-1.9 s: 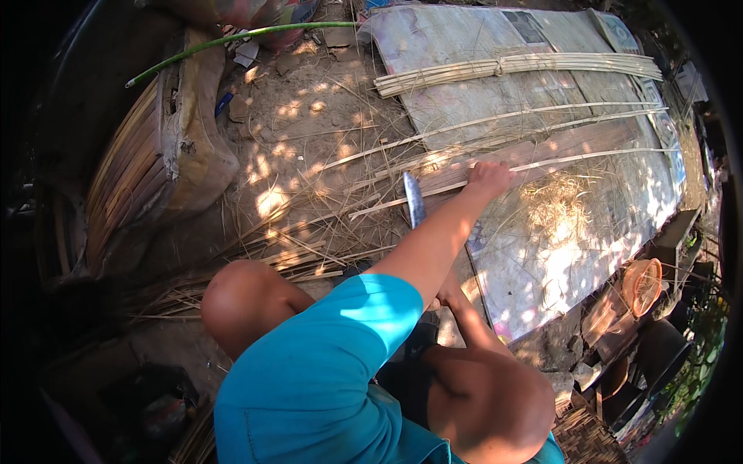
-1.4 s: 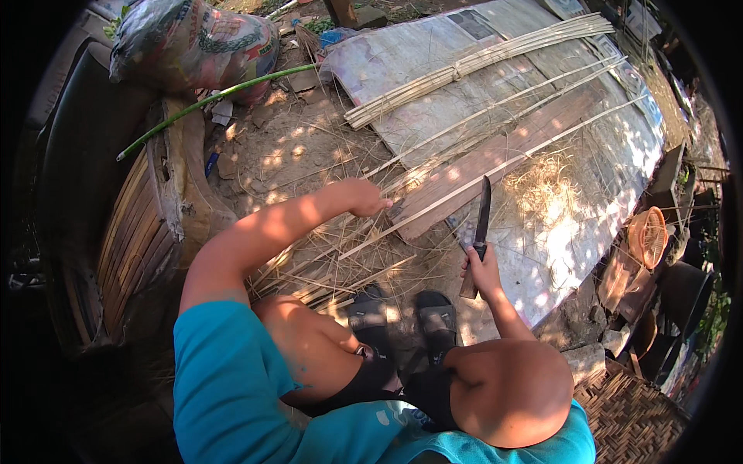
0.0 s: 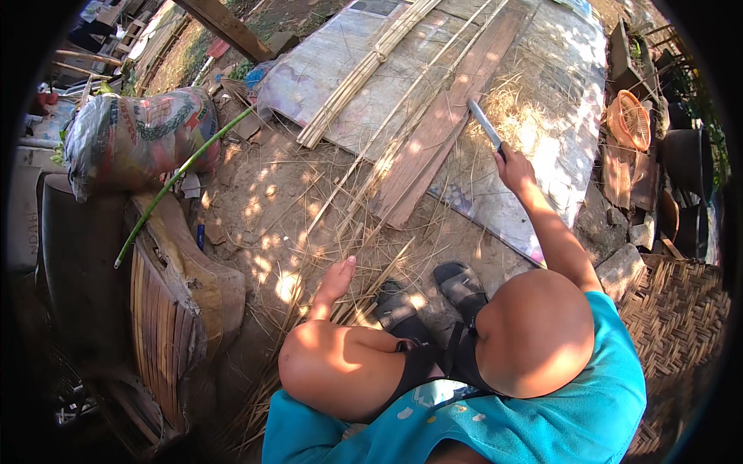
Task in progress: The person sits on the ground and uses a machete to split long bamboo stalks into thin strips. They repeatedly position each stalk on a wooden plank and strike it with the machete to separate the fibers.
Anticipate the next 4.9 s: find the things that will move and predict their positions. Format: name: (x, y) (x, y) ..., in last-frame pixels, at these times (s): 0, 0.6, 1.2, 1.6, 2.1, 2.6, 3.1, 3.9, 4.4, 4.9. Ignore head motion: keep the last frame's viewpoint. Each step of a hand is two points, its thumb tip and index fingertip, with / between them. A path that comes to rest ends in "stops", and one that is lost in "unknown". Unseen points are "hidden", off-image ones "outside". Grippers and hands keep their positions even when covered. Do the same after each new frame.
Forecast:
machete: (488, 129) (458, 148) (402, 205) (387, 238) (401, 214) (454, 142) (498, 121) (435, 159) (454, 151) (435, 161)
thin bamboo strip: (439, 152) (434, 131) (437, 143) (434, 148) (433, 153) (420, 166) (434, 156) (425, 159) (415, 181) (428, 171)
left hand: (353, 259)/(351, 274) (341, 280)/(341, 288) (354, 269)/(347, 273) (345, 269)/(343, 282) (351, 271)/(343, 277) (321, 315)/(321, 323) (353, 269)/(347, 277) (357, 275)/(348, 281) (335, 299)/(336, 311) (357, 276)/(351, 280)
right hand: (489, 161)/(494, 155) (462, 183)/(465, 176) (454, 191)/(458, 181) (432, 227)/(432, 210) (445, 210)/(446, 194) (476, 166)/(481, 159) (489, 148)/(495, 144) (461, 188)/(462, 177) (462, 181)/(464, 167) (451, 190)/(453, 180)

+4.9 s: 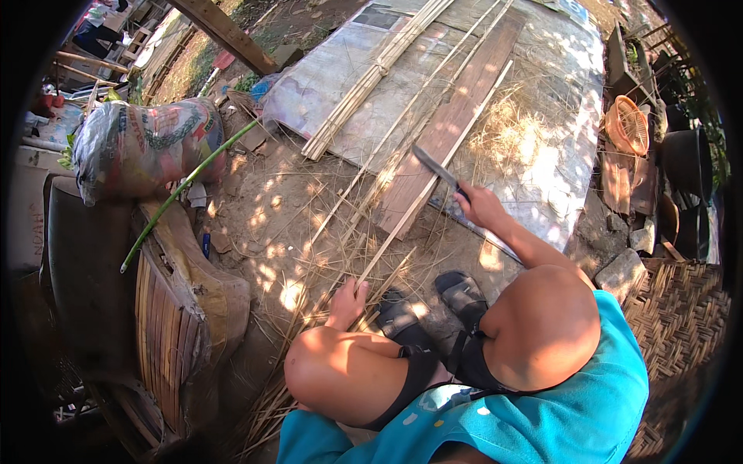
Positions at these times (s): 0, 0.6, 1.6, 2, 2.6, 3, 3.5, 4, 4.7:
machete: (440, 171) (394, 246) (410, 210) (459, 157) (438, 181) (482, 133) (443, 157) (452, 157) (455, 175)
thin bamboo strip: (433, 181) (440, 154) (409, 200) (414, 201) (400, 205) (402, 213) (390, 216) (400, 203) (312, 286)
left hand: (363, 283)/(357, 287) (368, 273)/(365, 289) (351, 285)/(353, 301) (362, 274)/(362, 287) (359, 277)/(357, 285) (372, 271)/(368, 279) (356, 271)/(355, 287) (369, 256)/(365, 270) (303, 289)/(300, 291)
right hand: (455, 200)/(458, 189) (433, 236)/(433, 220) (447, 217)/(447, 202) (464, 199)/(465, 187) (459, 208)/(460, 194) (483, 161)/(488, 154) (460, 185)/(464, 174) (466, 189)/(468, 178) (469, 199)/(472, 186)

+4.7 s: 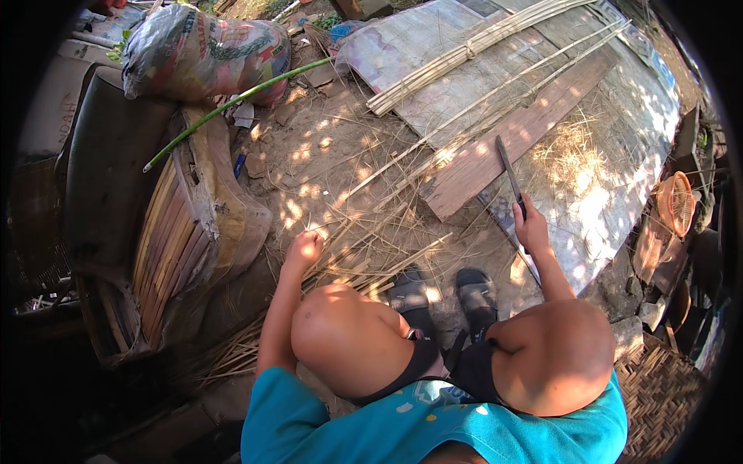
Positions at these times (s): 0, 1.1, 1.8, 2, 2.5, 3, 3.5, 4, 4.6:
machete: (511, 177) (495, 181) (504, 152) (417, 245) (454, 199) (464, 179) (481, 158) (428, 218) (426, 225)
thin bamboo strip: (470, 108) (533, 104) (538, 137) (526, 139) (527, 139) (532, 139) (525, 135) stops
left hand: (324, 239)/(321, 240) (424, 177)/(418, 186) (526, 138)/(522, 133) (524, 138)/(521, 131) (524, 140)/(521, 131) (532, 137)/(524, 133) (527, 135)/(521, 134) (527, 136)/(520, 137) (529, 130)/(517, 133)
right hand: (517, 205)/(523, 194) (494, 215)/(490, 208) (506, 206)/(505, 210) (461, 263)/(459, 255) (473, 250)/(470, 251) (479, 228)/(476, 222) (478, 220)/(475, 221) (464, 264)/(462, 259) (466, 246)/(464, 244)

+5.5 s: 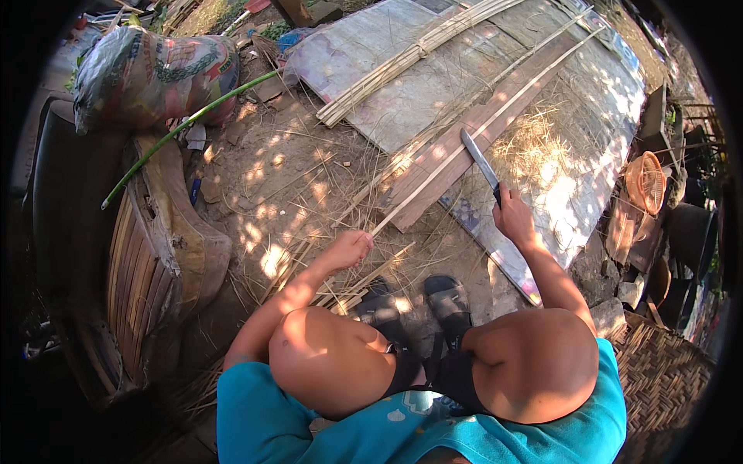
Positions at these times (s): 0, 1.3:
machete: (483, 166) (404, 225)
thin bamboo strip: (478, 132) (463, 150)
left hand: (371, 236)/(368, 249) (362, 248)/(353, 257)
right hand: (490, 208)/(495, 188) (454, 217)/(460, 203)

